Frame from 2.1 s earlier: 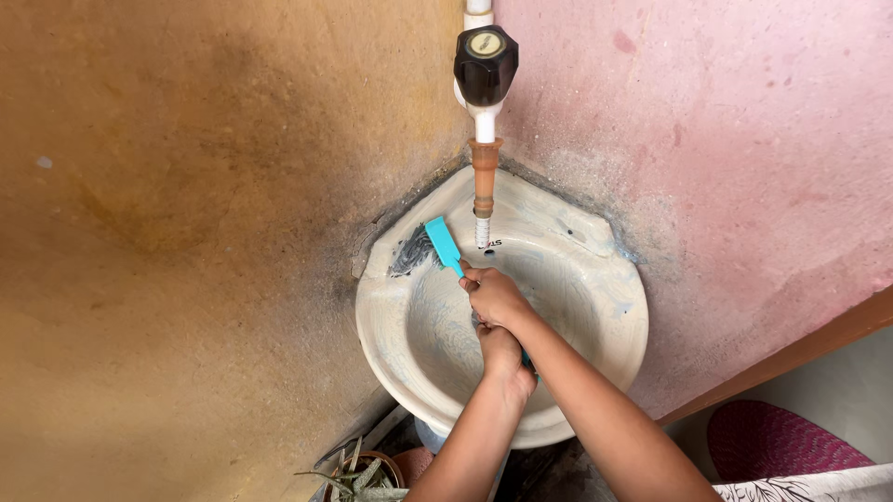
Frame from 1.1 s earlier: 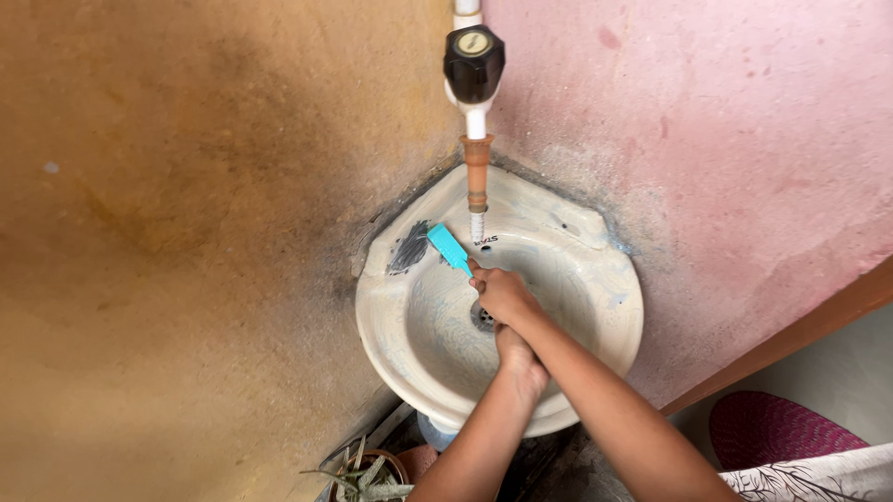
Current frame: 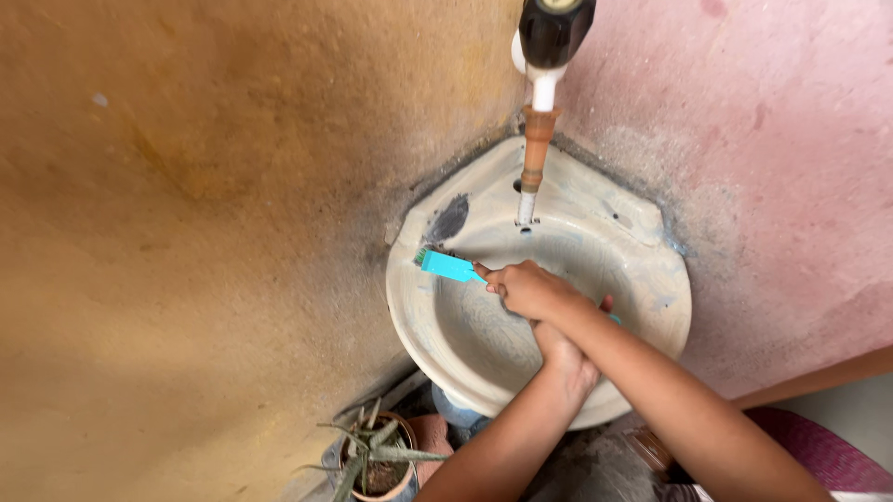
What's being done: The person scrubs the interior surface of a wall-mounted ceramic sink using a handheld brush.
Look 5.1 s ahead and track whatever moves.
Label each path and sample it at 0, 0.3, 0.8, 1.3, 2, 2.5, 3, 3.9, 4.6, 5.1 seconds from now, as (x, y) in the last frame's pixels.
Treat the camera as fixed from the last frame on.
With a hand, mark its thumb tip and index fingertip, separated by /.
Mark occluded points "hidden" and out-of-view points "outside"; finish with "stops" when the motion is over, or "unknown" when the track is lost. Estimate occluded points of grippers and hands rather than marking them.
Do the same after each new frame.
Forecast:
turquoise scrub brush: (467, 272) (470, 314) (487, 334) (458, 270) (456, 271) (503, 340) (459, 277) (456, 290) (446, 285) (443, 277)
left hand: (558, 289)/(573, 290) (566, 295)/(590, 289) (585, 303)/(605, 295) (551, 274)/(568, 271) (542, 272)/(559, 262) (607, 307)/(625, 303) (540, 288)/(562, 281) (536, 280)/(551, 271) (540, 274)/(537, 260) (533, 276)/(534, 268)
right hand: (500, 286)/(481, 281) (506, 319)/(484, 316) (529, 337)/(532, 343) (498, 278)/(476, 278) (496, 276)/(479, 278) (547, 335)/(550, 341) (499, 286)/(495, 296) (496, 288)/(487, 299) (487, 289)/(472, 291) (482, 284)/(472, 289)

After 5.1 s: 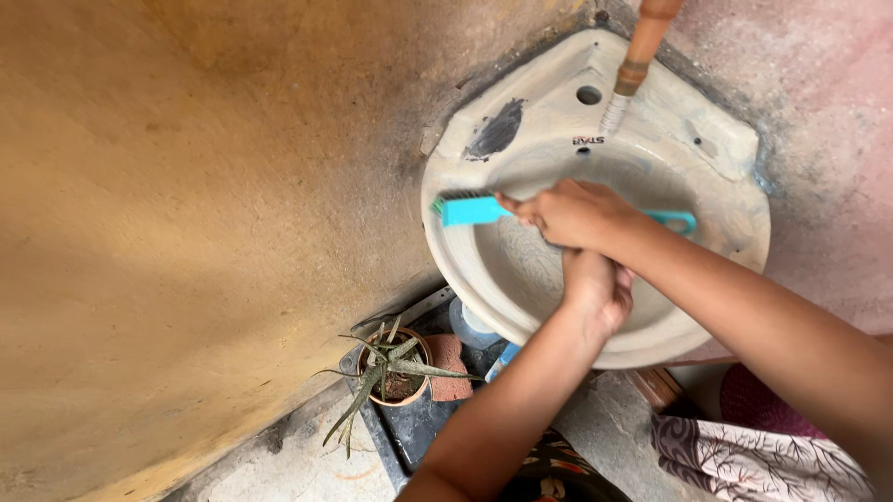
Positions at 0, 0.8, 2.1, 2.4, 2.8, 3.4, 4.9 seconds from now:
turquoise scrub brush: (495, 209) (501, 238) (493, 218) (519, 279) (497, 247) (569, 311) (603, 409)
left hand: (608, 224)/(609, 215) (611, 243)/(612, 229) (593, 255)/(591, 239) (644, 287)/(637, 267) (611, 256)/(609, 247) (698, 318)/(703, 309) outside
right hand: (543, 225)/(527, 229) (544, 238)/(505, 233) (531, 236)/(505, 224) (558, 292)/(534, 283) (541, 260)/(530, 261) (613, 325)/(581, 312) (640, 450)/(620, 409)

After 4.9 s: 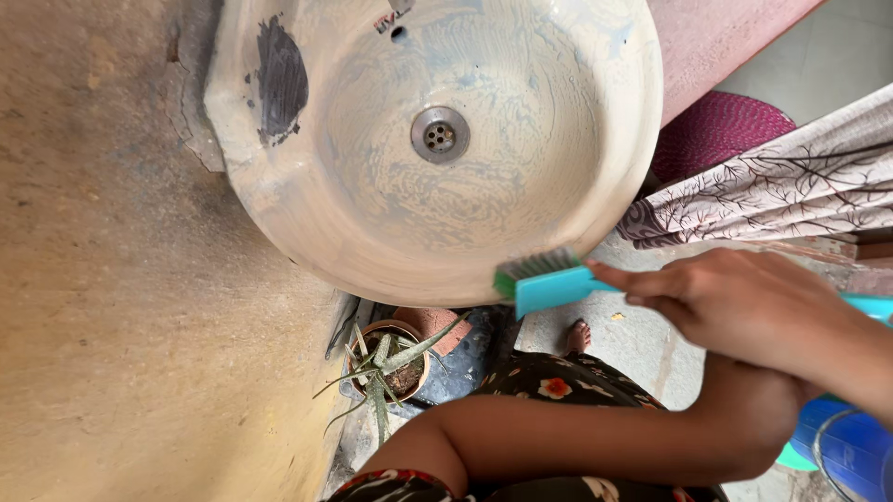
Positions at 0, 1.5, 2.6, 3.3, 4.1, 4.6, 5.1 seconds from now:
turquoise scrub brush: (586, 282) (514, 270) (545, 265) (496, 254) (540, 265) (560, 268) (555, 267)
left hand: (807, 351)/(809, 342) (654, 320)/(705, 309) (684, 316)/(673, 291) (618, 309)/(628, 290) (689, 308)/(711, 296) (715, 316)/(726, 298) (707, 325)/(716, 303)
right hand: (649, 308)/(603, 275) (558, 298)/(535, 276) (573, 296)/(553, 269) (520, 280)/(500, 249) (574, 292)/(554, 263) (593, 296)/(573, 268) (581, 301)/(566, 270)

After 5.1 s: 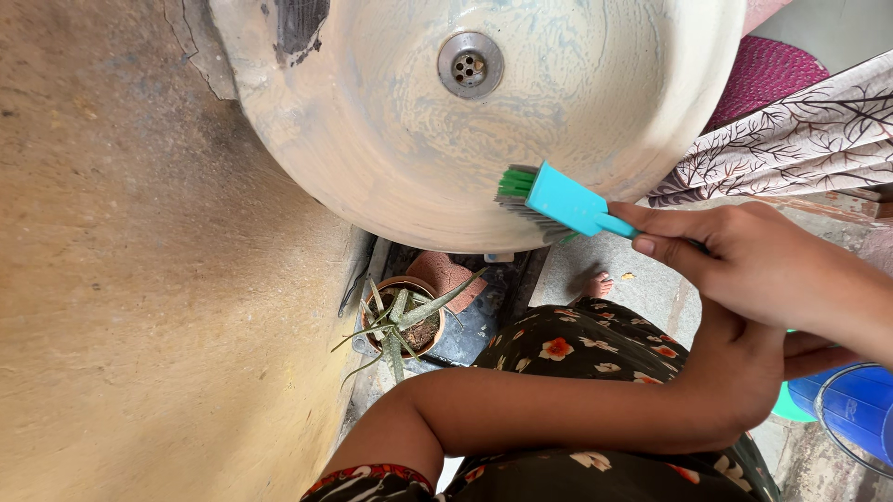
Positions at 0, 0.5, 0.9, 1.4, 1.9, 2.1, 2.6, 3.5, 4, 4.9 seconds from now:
turquoise scrub brush: (600, 218) (590, 218) (544, 202) (622, 175) (665, 198) (697, 141) (695, 158) (724, 120) (668, 188) (747, 88)
left hand: (778, 282)/(780, 260) (766, 276)/(773, 267) (695, 266)/(703, 243) (784, 273)/(781, 259) (808, 323)/(800, 299) (830, 274)/(826, 243) (836, 270)/(831, 239) (843, 251)/(847, 207) (797, 303)/(801, 299) (873, 205)/(879, 182)
right hand: (632, 254)/(612, 222) (620, 248)/(601, 214) (577, 228)/(554, 197) (657, 218)/(643, 183) (691, 242)/(681, 204) (716, 181)/(707, 142) (720, 192)/(706, 182) (751, 161)/(747, 128) (710, 223)/(695, 178) (772, 129)/(764, 99)

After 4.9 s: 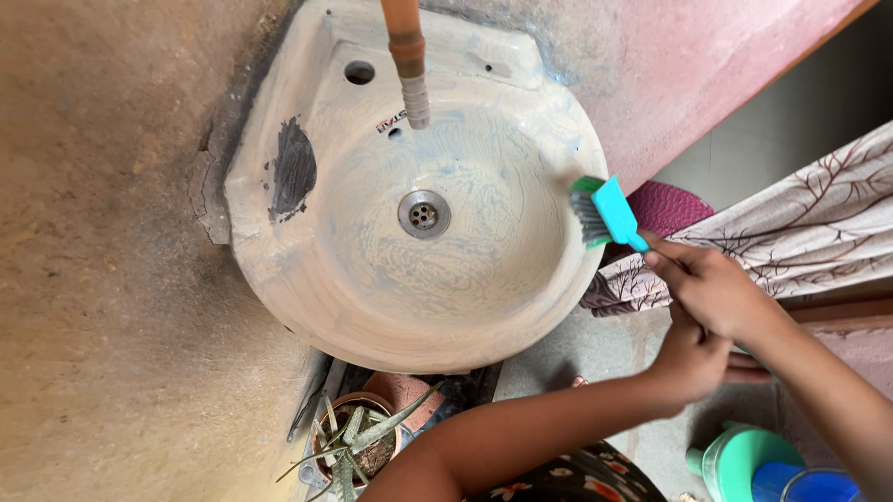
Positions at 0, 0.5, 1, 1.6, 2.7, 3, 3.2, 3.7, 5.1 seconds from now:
turquoise scrub brush: (631, 234) (624, 222) (609, 185) (608, 180) (617, 163) (611, 152) (604, 143) (607, 158) (583, 93)
left hand: (734, 314)/(737, 296) (711, 312)/(699, 318) (688, 266)/(676, 274) (677, 264)/(659, 264) (680, 259)/(709, 293) (672, 242)/(703, 277) (664, 232)/(700, 265) (671, 250)/(696, 303) (699, 158)/(739, 172)
right hand: (651, 264)/(645, 241) (636, 248)/(630, 231) (622, 208)/(613, 196) (619, 203)/(613, 188) (621, 176)/(628, 210) (610, 162)/(616, 201) (605, 150)/(612, 183) (607, 166)/(618, 185) (589, 106)/(619, 122)

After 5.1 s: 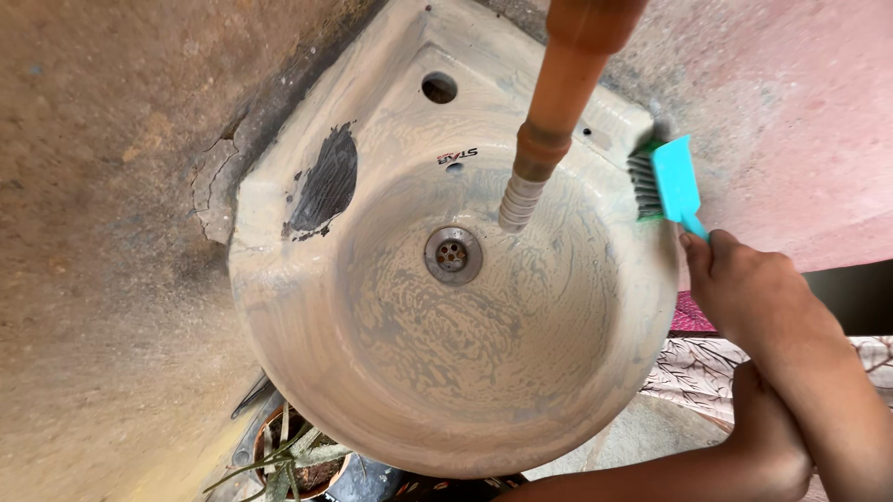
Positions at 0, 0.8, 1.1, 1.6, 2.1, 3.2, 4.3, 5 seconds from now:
turquoise scrub brush: (688, 213) (697, 229) (664, 240) (688, 273) (678, 300) (665, 376) (651, 407) (609, 413)
left hand: (792, 348)/(830, 382) (753, 347)/(795, 385) (735, 371)/(773, 407) (748, 410)/(773, 458) (730, 424)/(752, 474) outside outside outside
right hand: (694, 239)/(716, 265) (694, 245)/(707, 269) (678, 267)/(685, 291) (695, 308)/(699, 323) (683, 329)/(687, 348) (668, 412)/(671, 411) (665, 465)/(686, 474) (629, 481)/(650, 487)

